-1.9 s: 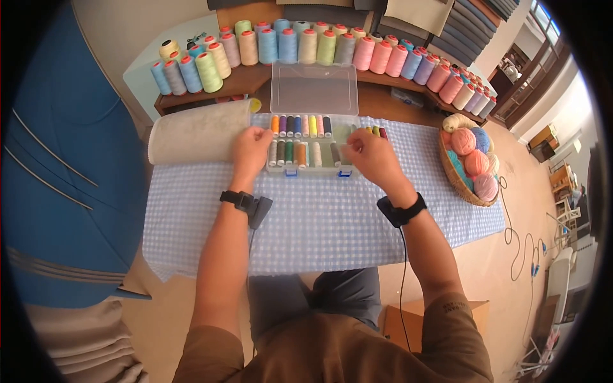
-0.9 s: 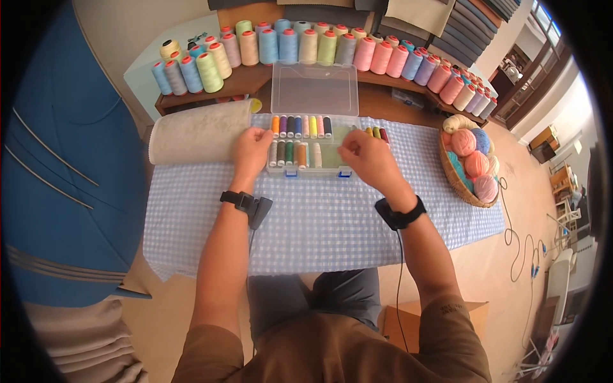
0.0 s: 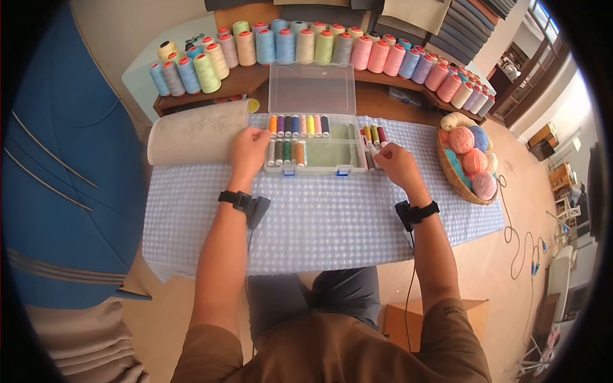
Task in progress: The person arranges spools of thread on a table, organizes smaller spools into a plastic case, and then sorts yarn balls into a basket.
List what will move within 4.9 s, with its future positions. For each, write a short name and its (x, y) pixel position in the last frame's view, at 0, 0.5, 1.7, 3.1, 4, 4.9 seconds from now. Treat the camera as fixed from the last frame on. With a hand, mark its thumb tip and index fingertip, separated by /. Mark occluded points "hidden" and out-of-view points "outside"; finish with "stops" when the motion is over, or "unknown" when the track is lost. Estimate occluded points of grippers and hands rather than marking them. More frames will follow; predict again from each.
brown thread spool: (300, 155) (298, 152) (384, 158) hidden hidden hidden
light teal thread spool: hidden hidden (304, 153) (369, 155) hidden hidden
dark navy thread spool: (325, 125) (325, 125) (325, 125) (325, 125) (324, 123) (384, 155)
right hand: (378, 156)/(384, 157) (295, 157)/(309, 148) (326, 148)/(332, 142) (371, 145)/(377, 143) (322, 126)/(326, 116) (382, 143)/(389, 139)

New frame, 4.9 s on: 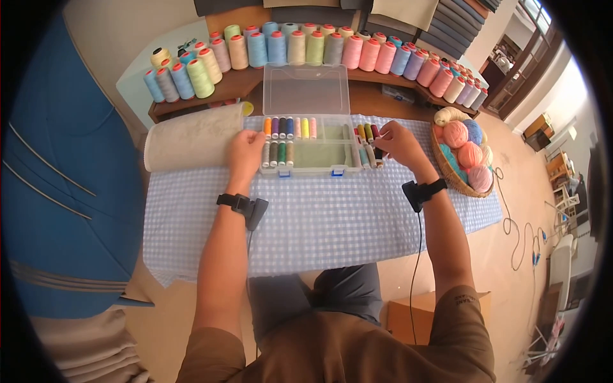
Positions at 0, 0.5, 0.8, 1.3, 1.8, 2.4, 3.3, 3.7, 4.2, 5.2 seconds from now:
pink thread spool: (313, 127) (313, 127) (310, 126) (334, 111) (377, 154) stops
yellow thread spool: (306, 127) (306, 127) (306, 127) (306, 127) (306, 127) (304, 125) (389, 157) stops
right hand: (376, 141)/(383, 136) (338, 124)/(342, 118) (310, 126)/(320, 127) (333, 110)/(339, 123) (376, 148)/(383, 155) (300, 127)/(314, 129) (389, 157)/(397, 166) (385, 154)/(392, 160) (455, 360)/(450, 351) (291, 152)/(302, 134)

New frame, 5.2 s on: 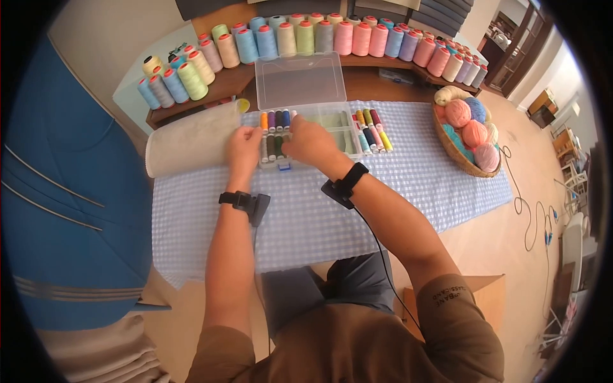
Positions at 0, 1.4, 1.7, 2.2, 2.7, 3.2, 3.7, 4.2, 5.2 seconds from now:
beige thread spool: (286, 145) (384, 137) stops
green thread spool: (279, 146) (279, 146) (278, 144) (351, 115) (387, 118) (385, 119) (383, 120) (383, 120) hidden
right hand: (289, 144)/(298, 125) (322, 131)/(326, 126) (282, 147)/(287, 137) (353, 122)/(359, 112) (387, 121)/(392, 119) (367, 104)/(369, 98) (288, 119)/(301, 109) (290, 117)/(297, 117) (337, 98)/(341, 97)

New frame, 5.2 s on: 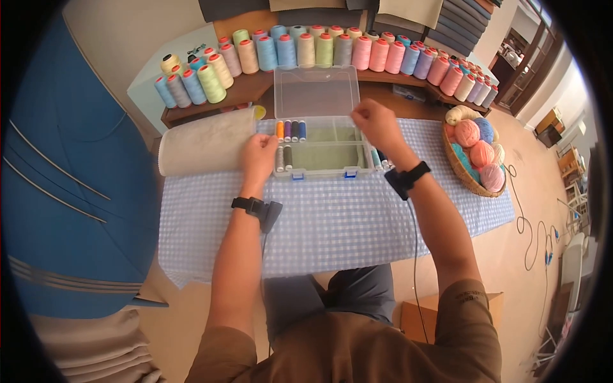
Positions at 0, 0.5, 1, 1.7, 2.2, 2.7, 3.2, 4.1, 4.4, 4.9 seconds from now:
blue thread spool: (303, 130) (301, 128) (310, 129) (402, 156) stops
black thread spool: (295, 130) (295, 130) (295, 130) (295, 130) (295, 130) (301, 126) (376, 114) (378, 130) stops
dark olive thread spool: (288, 157) (288, 157) (288, 157) (288, 157) (288, 157) (288, 157) (288, 157) (286, 157) (286, 154) (388, 114)
right hand: (354, 113)/(357, 113) (301, 131)/(303, 121) (314, 121)/(321, 115) (402, 148)/(407, 148) (338, 128)/(339, 120) (299, 132)/(303, 119) (372, 102)/(376, 99) (287, 153)/(290, 143) (284, 158)/(291, 146) (385, 120)/(395, 115)

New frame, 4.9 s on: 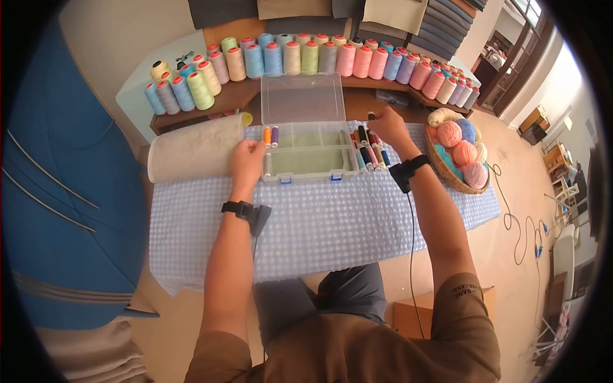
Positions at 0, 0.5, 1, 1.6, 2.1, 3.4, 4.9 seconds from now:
dark olive thread spool: (372, 119) (370, 126) (369, 132) stops
purple thread spool: (275, 136) (275, 136) (274, 134) (381, 128) (376, 134) stops
orange thread spool: (267, 136) (267, 136) (267, 136) (267, 136) (267, 136) (384, 152) (385, 155)
right hand: (369, 124)/(379, 119) (339, 116)/(342, 111) (272, 136)/(282, 135) (378, 127)/(384, 130) (316, 125)/(317, 123) (384, 150)/(391, 148) (266, 166)/(272, 155)

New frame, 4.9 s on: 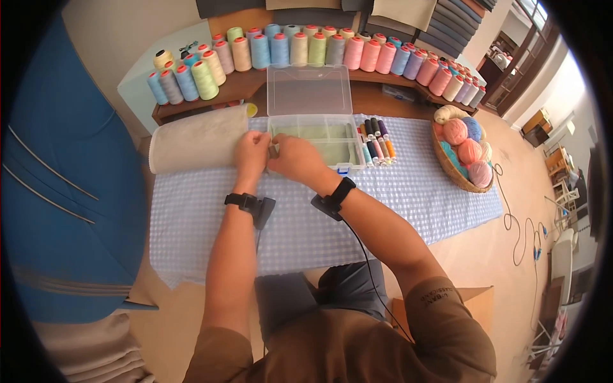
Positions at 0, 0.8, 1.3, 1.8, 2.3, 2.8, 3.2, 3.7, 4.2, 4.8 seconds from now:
purple thread spool: (383, 128) (383, 128) (383, 128) (383, 128) (383, 128) (383, 128) (383, 128) (383, 128) (360, 107) (279, 127)
light gray thread spool: (274, 151) (384, 146) (385, 147) (385, 147) (384, 147) (314, 125) (271, 129) stops
left hand: (268, 134)/(266, 140) (267, 133)/(265, 139) (268, 137)/(263, 137) (268, 142)/(264, 138) (269, 140)/(265, 130) stops
right hand: (272, 157)/(278, 146) (384, 143)/(393, 143) (380, 199)/(382, 199) (389, 194)/(386, 195) (384, 145)/(392, 142) (313, 128)/(321, 119) (275, 127)/(280, 128) (389, 123)/(393, 120) (362, 116)/(368, 109) (287, 127)/(289, 123)

